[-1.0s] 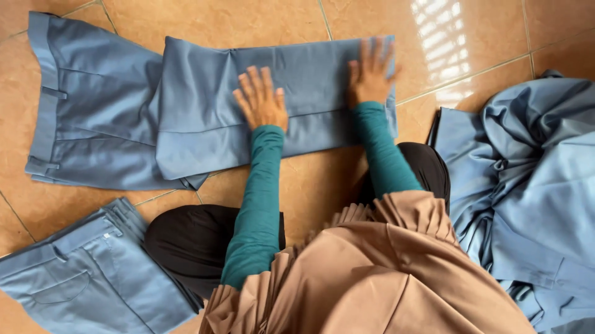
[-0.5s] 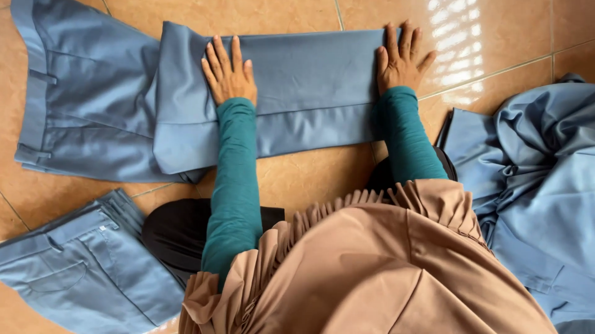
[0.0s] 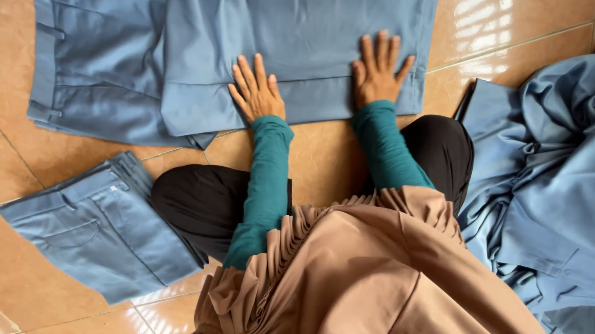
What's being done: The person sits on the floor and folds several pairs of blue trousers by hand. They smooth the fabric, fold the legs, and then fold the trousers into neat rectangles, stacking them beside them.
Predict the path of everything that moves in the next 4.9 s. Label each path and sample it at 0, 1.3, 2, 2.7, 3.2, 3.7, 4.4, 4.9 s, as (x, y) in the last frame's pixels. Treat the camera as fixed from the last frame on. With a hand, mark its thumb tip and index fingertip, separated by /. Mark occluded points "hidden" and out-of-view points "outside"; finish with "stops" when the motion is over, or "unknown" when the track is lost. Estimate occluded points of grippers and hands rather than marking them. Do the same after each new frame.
blue trousers: (223, 70) (230, 67) (314, 74) (252, 62) (250, 68) (253, 65) (246, 72) (287, 80)
left hand: (273, 76)/(260, 56) (276, 82)/(270, 64) (404, 69)/(397, 49) (268, 62)/(270, 67) (297, 80)/(284, 56) (311, 76)/(301, 51) (284, 98)/(269, 77) (324, 101)/(318, 77)
right hand: (353, 62)/(364, 38) (407, 63)/(447, 47) outside (305, 81)/(308, 52) (329, 57)/(328, 38) (395, 42)/(416, 18) (410, 78)/(418, 65) (476, 133)/(491, 106)

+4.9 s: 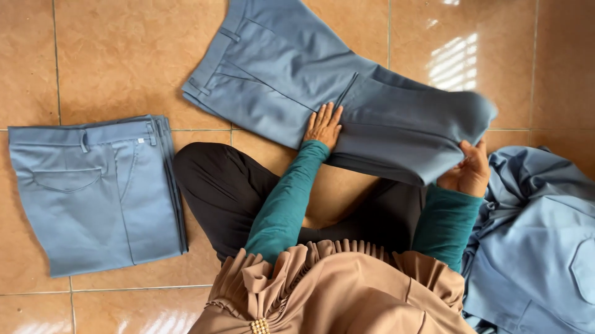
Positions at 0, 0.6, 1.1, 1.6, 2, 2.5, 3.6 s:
blue trousers: (325, 93) (318, 101) (334, 103) (344, 99) (334, 103) (327, 103) (332, 104)
left hand: (340, 126)/(341, 107) (335, 185)/(340, 172) (360, 194)/(361, 191) (295, 107)/(288, 104) (273, 123)/(263, 112) (330, 77)/(330, 61) (371, 58)/(359, 53)
right hand: (462, 144)/(472, 128) (336, 72)/(364, 42) (364, 144)/(360, 135) (366, 145)/(367, 129) (363, 148)/(367, 127) (371, 138)/(383, 125) (368, 135)/(372, 131)

